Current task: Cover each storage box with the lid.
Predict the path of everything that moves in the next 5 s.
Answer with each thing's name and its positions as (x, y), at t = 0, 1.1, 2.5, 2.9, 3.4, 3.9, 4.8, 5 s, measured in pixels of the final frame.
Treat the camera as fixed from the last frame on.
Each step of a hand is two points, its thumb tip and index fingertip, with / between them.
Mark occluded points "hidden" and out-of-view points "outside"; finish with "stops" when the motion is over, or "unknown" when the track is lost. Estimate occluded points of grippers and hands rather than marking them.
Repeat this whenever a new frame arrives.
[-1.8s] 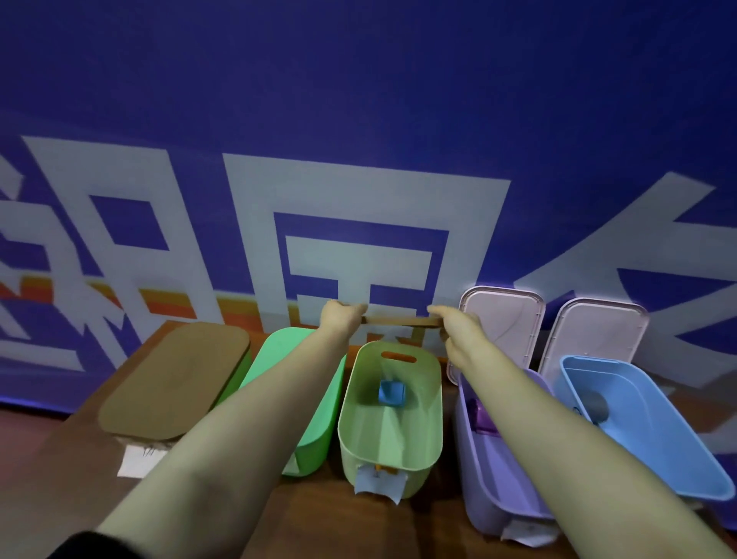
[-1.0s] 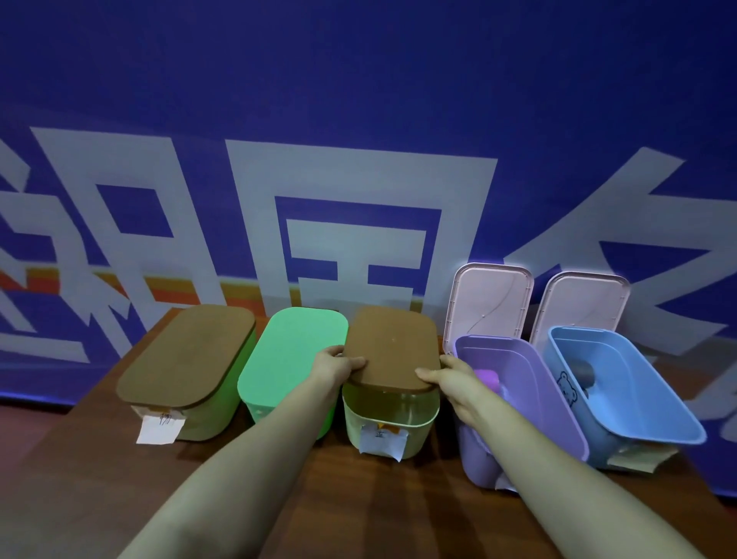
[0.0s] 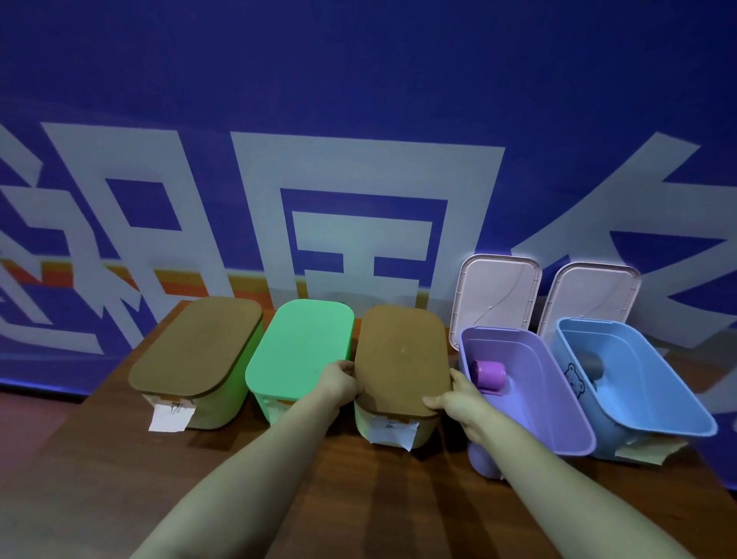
pale pink lid: (495, 303) (495, 303) (495, 303) (495, 303) (495, 303) (495, 300) (512, 297) (510, 308)
left hand: (359, 389)/(348, 368) (388, 352)/(366, 327) (400, 323)/(390, 305) (400, 302)/(394, 292) (447, 284)/(436, 270) (477, 259)/(454, 265) (481, 256)/(454, 271) (486, 282)/(462, 296)
right hand: (421, 406)/(429, 378) (415, 361)/(435, 338) (414, 331)/(417, 312) (427, 303)/(438, 291) (488, 288)/(499, 289) (532, 280)/(538, 280) (556, 261)/(544, 275) (541, 292)/(554, 302)

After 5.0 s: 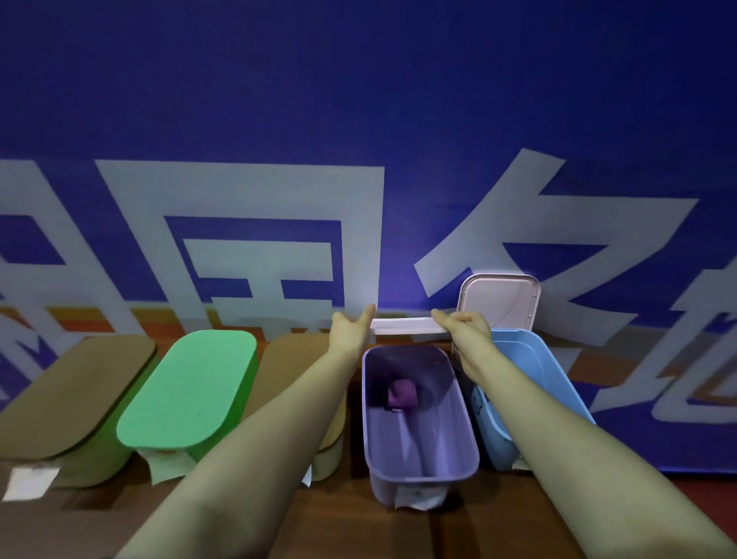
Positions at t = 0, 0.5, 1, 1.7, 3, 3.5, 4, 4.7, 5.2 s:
pale pink lid: (407, 327) (413, 380) (412, 403) (418, 410) stops
left hand: (371, 305)/(354, 319) (400, 407)/(369, 387) (401, 449)/(368, 418) (399, 461)/(371, 435) (382, 417)/(371, 400) (398, 377)/(376, 352) (402, 383)/(373, 357) (395, 360)/(380, 344) (405, 365)/(385, 340)
right hand: (427, 312)/(442, 319) (436, 415)/(453, 379) (440, 447)/(457, 403) (446, 460)/(465, 415) (442, 415)/(449, 397) (434, 382)/(445, 357) (428, 390)/(444, 361) (425, 364)/(429, 344) (413, 373)/(424, 343)

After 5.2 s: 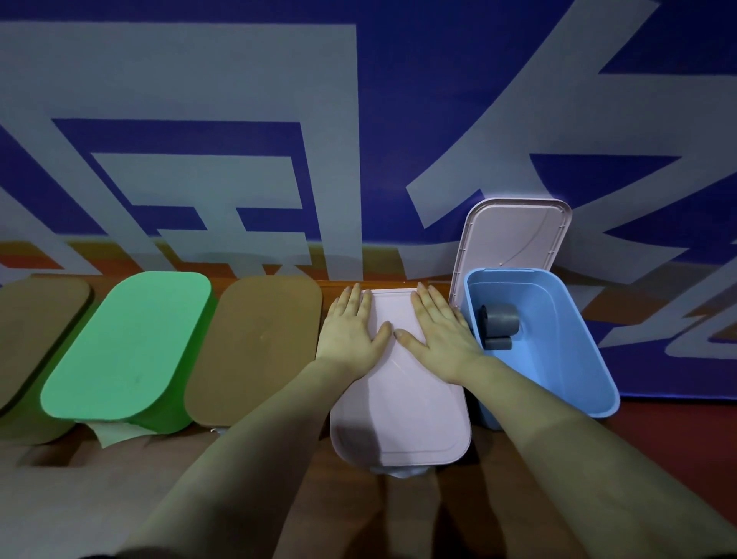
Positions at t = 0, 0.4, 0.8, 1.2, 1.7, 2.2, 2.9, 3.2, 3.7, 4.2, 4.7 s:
pale pink lid: (509, 250) (509, 250) (509, 250) (509, 250) (509, 250) (505, 251) (541, 247) (533, 295) (534, 331) (535, 339) (536, 338)
left hand: (388, 317)/(367, 284) (384, 315)/(365, 284) (384, 313)/(368, 282) (411, 308)/(401, 275) (486, 256)/(464, 240) (473, 210)/(466, 234) (507, 219)/(503, 226) (497, 322)/(482, 307) (536, 388)/(488, 346) (528, 398)/(480, 347) (529, 399)/(484, 347)
right hand: (399, 328)/(415, 288) (399, 327)/(413, 290) (402, 325)/(413, 288) (457, 310)/(467, 274) (555, 250)/(562, 235) (571, 213)/(561, 229) (618, 225)/(606, 229) (607, 334)/(595, 289) (609, 399)/(598, 337) (616, 407)/(603, 344) (619, 406)/(598, 359)

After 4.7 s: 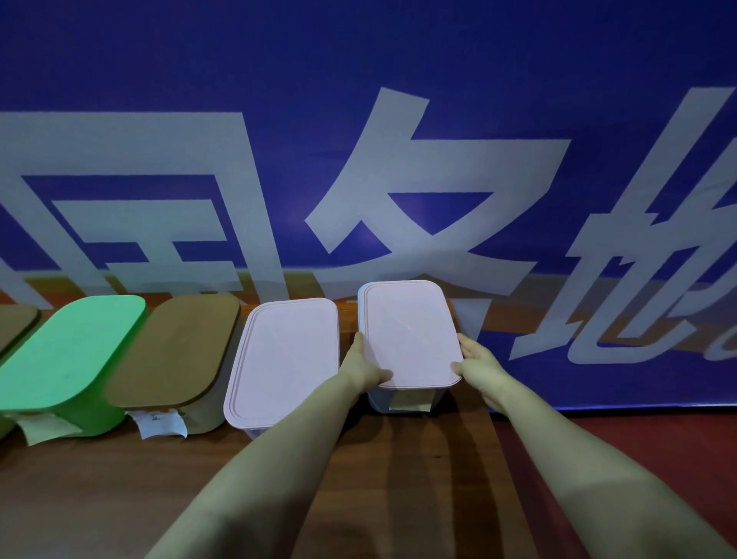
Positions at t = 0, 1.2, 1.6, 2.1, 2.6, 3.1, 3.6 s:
left hand: (392, 374)/(364, 339) (378, 367)/(361, 322) (386, 356)/(366, 314) (383, 348)/(368, 326) (388, 290)/(378, 270) (395, 294)/(377, 276) (378, 294)/(375, 277)
right hand: (456, 373)/(447, 341) (449, 364)/(447, 319) (434, 346)/(439, 319) (428, 346)/(436, 322) (417, 290)/(420, 268) (404, 300)/(414, 280) (413, 294)/(413, 278)

